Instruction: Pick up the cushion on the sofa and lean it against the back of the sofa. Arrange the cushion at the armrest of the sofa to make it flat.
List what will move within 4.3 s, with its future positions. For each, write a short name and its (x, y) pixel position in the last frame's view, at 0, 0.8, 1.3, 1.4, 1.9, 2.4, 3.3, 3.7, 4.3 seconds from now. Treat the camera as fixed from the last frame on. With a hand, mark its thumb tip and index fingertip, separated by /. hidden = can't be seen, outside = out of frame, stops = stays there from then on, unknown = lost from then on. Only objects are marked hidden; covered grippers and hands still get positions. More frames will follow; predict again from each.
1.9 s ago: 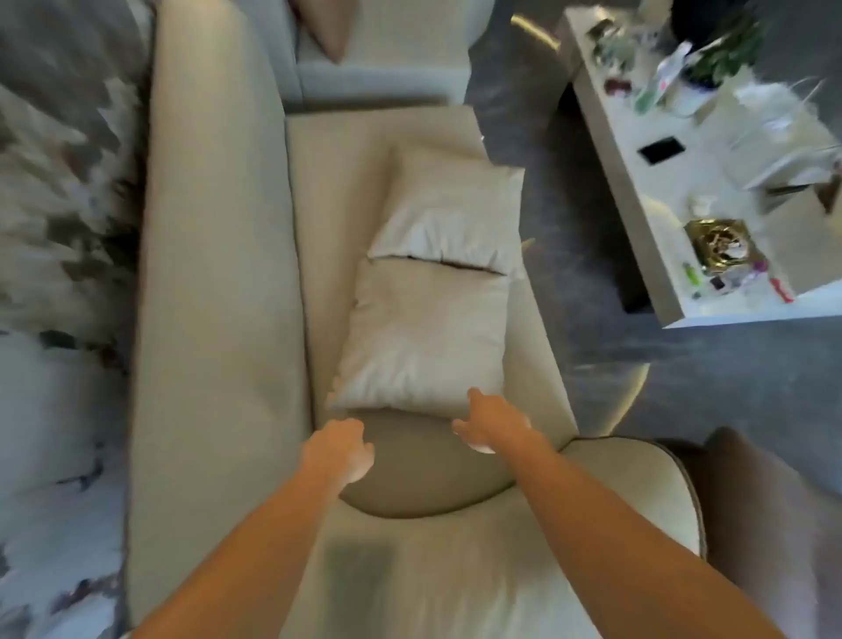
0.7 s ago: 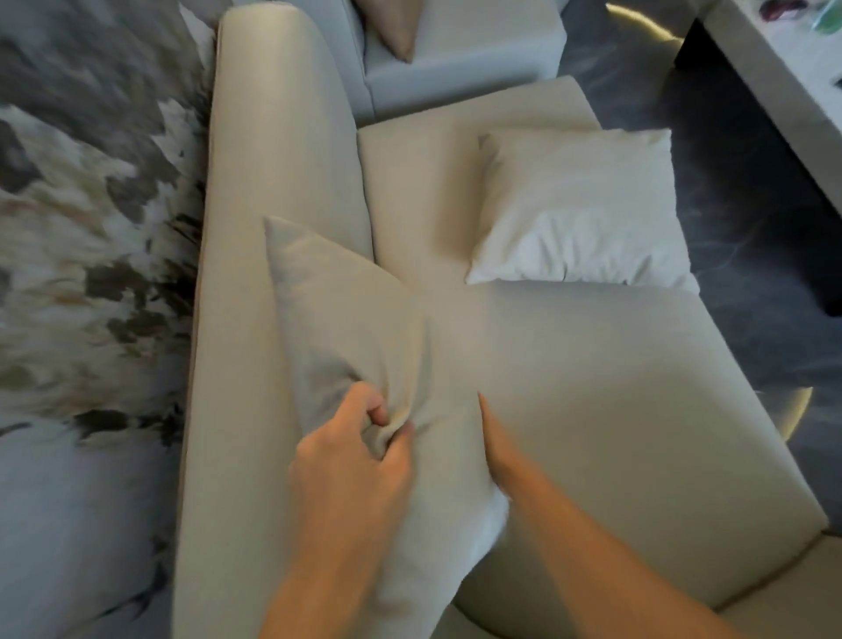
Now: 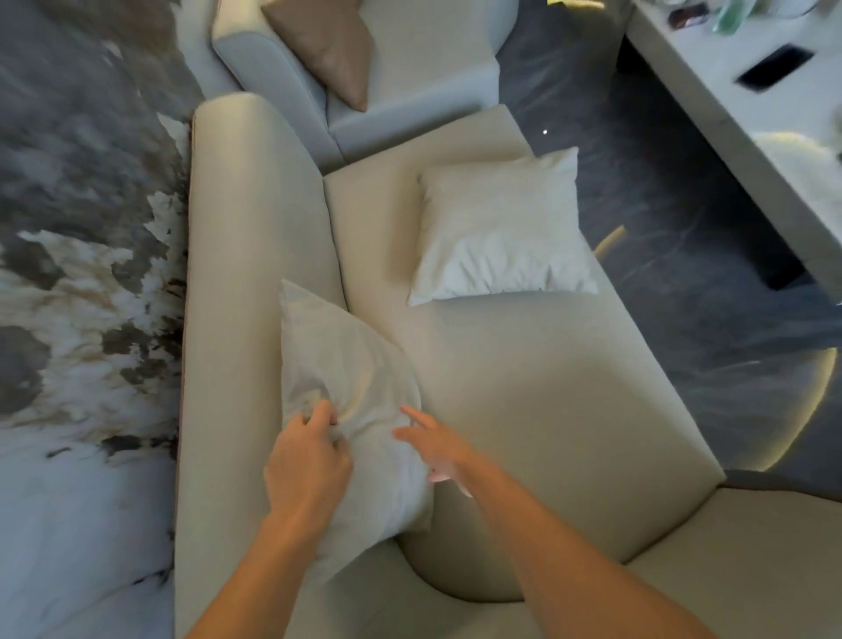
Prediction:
light beige cushion: (355, 422) (384, 364) stops
light beige cushion: (503, 231) (503, 231) (475, 224) (453, 212) (303, 184) (297, 169) (278, 183) (305, 206) (305, 206)
left hand: (337, 438)/(333, 427) (431, 237)/(417, 249) (437, 220)/(417, 219) (416, 197)/(402, 194) (293, 185)/(289, 181) (296, 158)/(299, 140) (271, 207)/(271, 206) (247, 278)/(250, 298) outside/(303, 637)
right hand: (393, 427)/(402, 403) (519, 239)/(550, 227) (503, 239)/(543, 230) (481, 230)/(517, 226) (339, 212)/(338, 225) (321, 185)/(335, 177) (300, 217)/(309, 205) (369, 271)/(362, 267) (580, 610)/(578, 591)

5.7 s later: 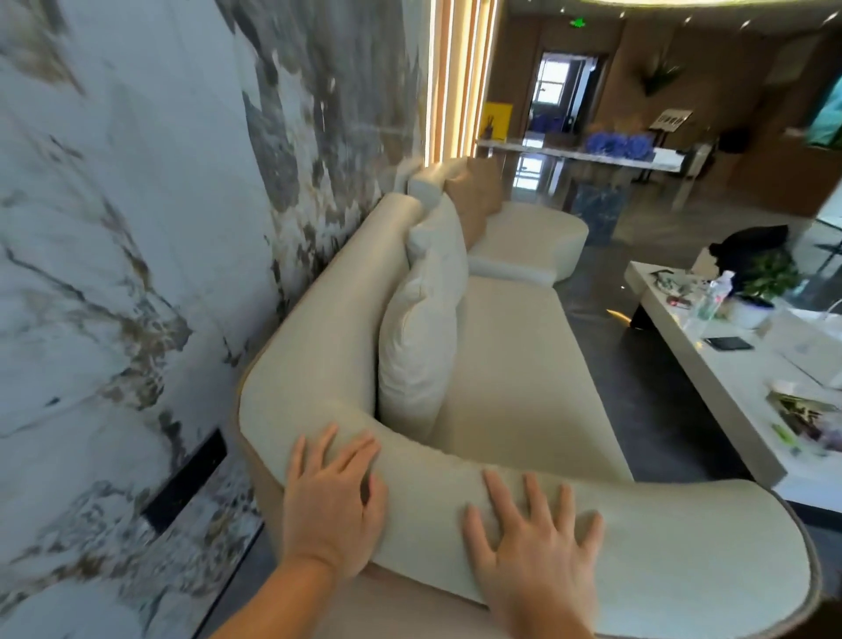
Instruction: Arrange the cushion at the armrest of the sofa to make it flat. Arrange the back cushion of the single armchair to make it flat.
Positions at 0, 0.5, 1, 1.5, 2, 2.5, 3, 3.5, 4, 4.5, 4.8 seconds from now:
beige sofa section with curved armrest: (480, 389) (467, 314) (479, 305) (493, 307) (477, 306) (461, 302) (485, 300) (466, 377) stops
left hand: (377, 474)/(376, 447) (380, 379)/(382, 369) (378, 364)/(374, 352) (401, 347)/(341, 348) (394, 355)/(336, 356) (353, 344)/(298, 341) (443, 382)/(420, 367) (439, 322)/(421, 341) (509, 182)/(488, 221) unknown
right hand: (468, 504)/(491, 455) (435, 402)/(446, 388) (430, 384)/(446, 373) (612, 392)/(637, 399) (614, 393)/(638, 396) (580, 403)/(604, 405) (579, 401)/(599, 399) (533, 400)/(526, 416) (758, 212)/(752, 256) unknown

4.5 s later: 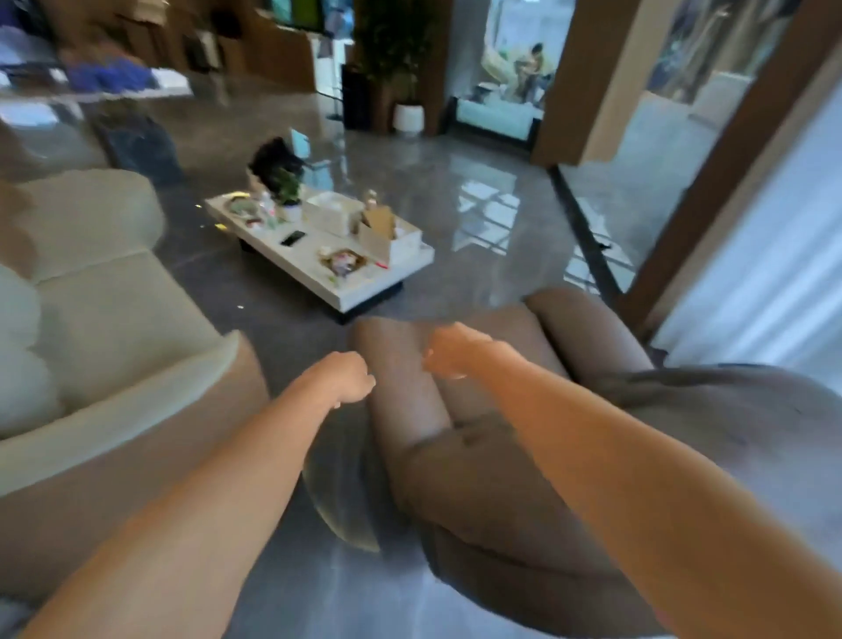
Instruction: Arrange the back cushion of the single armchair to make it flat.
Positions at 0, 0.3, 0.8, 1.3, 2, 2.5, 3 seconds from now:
brown armchair: (579, 448) (579, 448) (581, 425) (614, 423) (648, 412) (666, 396) (668, 388)
left hand: (369, 376)/(350, 397) (596, 433)/(574, 443) (754, 405)/(700, 396) (764, 380)/(713, 379) (801, 361)/(754, 369) (812, 341)/(767, 345) (836, 409)/(795, 401)
right hand: (429, 361)/(433, 354) (678, 426)/(680, 431) (778, 412)/(769, 397) (782, 378)/(756, 366) (813, 360)/(780, 348) (808, 335)/(769, 328) (799, 325)/(763, 319)

